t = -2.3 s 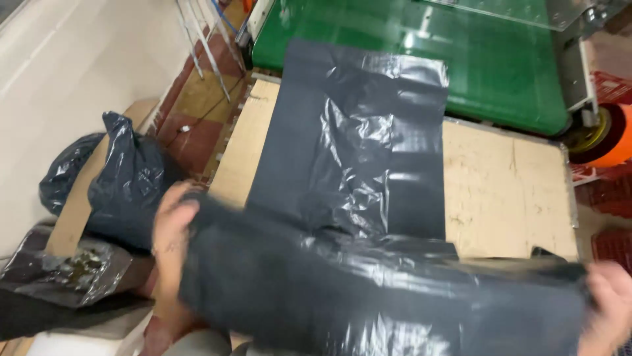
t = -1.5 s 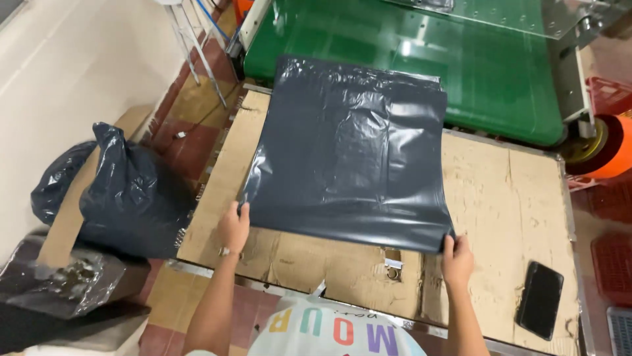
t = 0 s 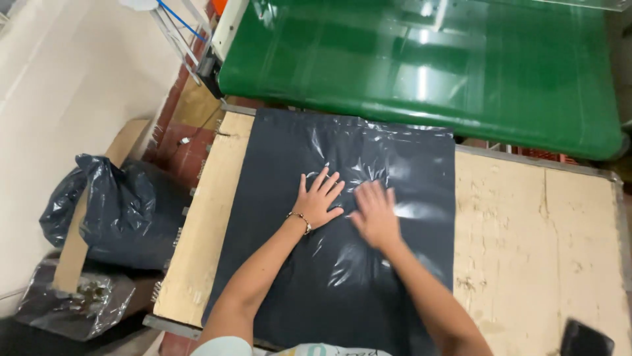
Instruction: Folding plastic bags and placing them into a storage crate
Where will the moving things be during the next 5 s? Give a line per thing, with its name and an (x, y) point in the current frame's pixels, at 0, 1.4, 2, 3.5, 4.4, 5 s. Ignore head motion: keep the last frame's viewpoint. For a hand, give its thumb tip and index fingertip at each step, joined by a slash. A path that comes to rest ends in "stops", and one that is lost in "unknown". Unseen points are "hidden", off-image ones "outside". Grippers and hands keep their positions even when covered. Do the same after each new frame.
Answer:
black plastic bag bundle: (341, 232) (325, 252) (328, 252) (337, 265) (342, 270) (357, 286)
left hand: (339, 212)/(341, 183) (226, 183)/(227, 167) (260, 179)/(270, 166) (269, 277)/(252, 253) (271, 303)/(268, 276) (329, 249)/(333, 271)
right hand: (358, 208)/(365, 182) (452, 234)/(440, 231) (419, 201)/(419, 183) (382, 301)/(406, 273) (379, 289)/(406, 264) (356, 325)/(352, 329)

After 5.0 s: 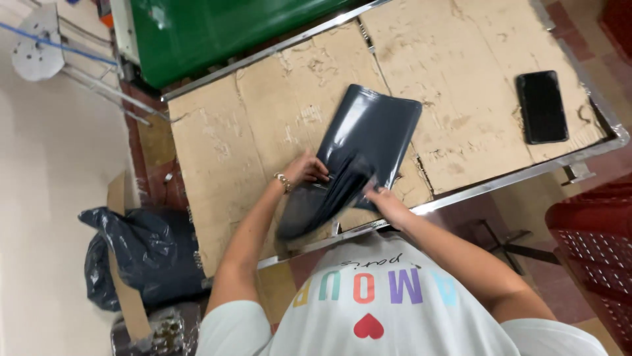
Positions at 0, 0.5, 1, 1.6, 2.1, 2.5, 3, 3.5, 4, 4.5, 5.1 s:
black plastic bag bundle: (351, 163) (371, 151) (485, 164) outside outside hidden hidden hidden hidden hidden hidden
black plastic bag bundle: hidden hidden hidden hidden (269, 36) (269, 36) (269, 36) (264, 1) (269, 19) (310, 55) (321, 58)
left hand: (313, 149)/(328, 168) (335, 145)/(323, 140) (465, 174)/(459, 162) outside (631, 258)/(628, 252) (491, 231)/(491, 226) (361, 229)/(364, 228) (324, 228)/(330, 228) (368, 150)/(370, 150) (280, 161)/(280, 157) (261, 182)/(237, 182)
right hand: (365, 189)/(366, 197) (389, 197)/(396, 194) (486, 173)/(496, 159) outside outside unknown

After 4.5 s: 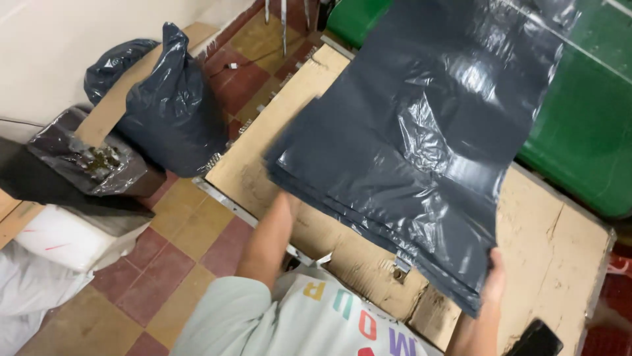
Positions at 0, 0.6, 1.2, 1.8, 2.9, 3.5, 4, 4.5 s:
black plastic bag bundle: (425, 129) (427, 139) (374, 247) (414, 144) (387, 173) (376, 184) (367, 190) (366, 191)
left hand: (330, 166)/(331, 163) (304, 164)/(289, 142) (285, 165)/(298, 177) (318, 138)/(301, 132) (307, 176)/(305, 164) (378, 159)/(385, 132) (400, 165)/(407, 137) (401, 159)/(415, 137)
right hand: (485, 241)/(474, 240) (449, 248)/(458, 250) outside (480, 260)/(492, 266) (421, 279)/(440, 271) (379, 213)/(399, 195) (483, 158)/(513, 161) (489, 161)/(498, 158)

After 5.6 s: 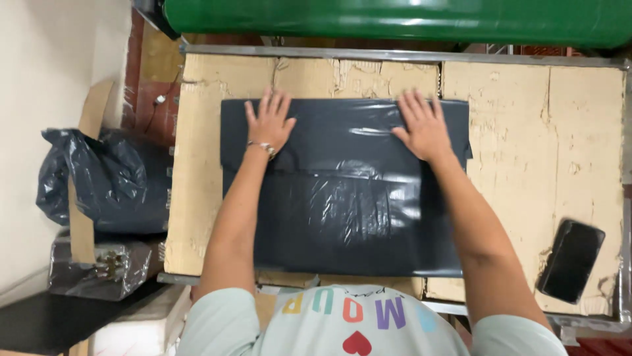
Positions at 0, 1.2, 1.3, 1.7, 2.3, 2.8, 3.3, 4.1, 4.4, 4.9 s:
black plastic bag bundle: (346, 186) (345, 201) (343, 204) (340, 200) (346, 203) (344, 204) (394, 199) (458, 269) outside outside
left hand: (293, 122)/(288, 97) (270, 249)/(261, 240) (309, 244)/(302, 222) (270, 218)/(238, 198) (283, 205)/(264, 174) (292, 270)/(288, 262) (333, 191)/(325, 197) (466, 302)/(458, 289) outside outside
right hand: (393, 129)/(400, 99) (408, 252)/(420, 237) (355, 247)/(364, 220) (410, 219)/(442, 196) (412, 190)/(439, 164) (305, 271)/(309, 243) (384, 251)/(381, 248) (437, 305)/(446, 289) outside outside

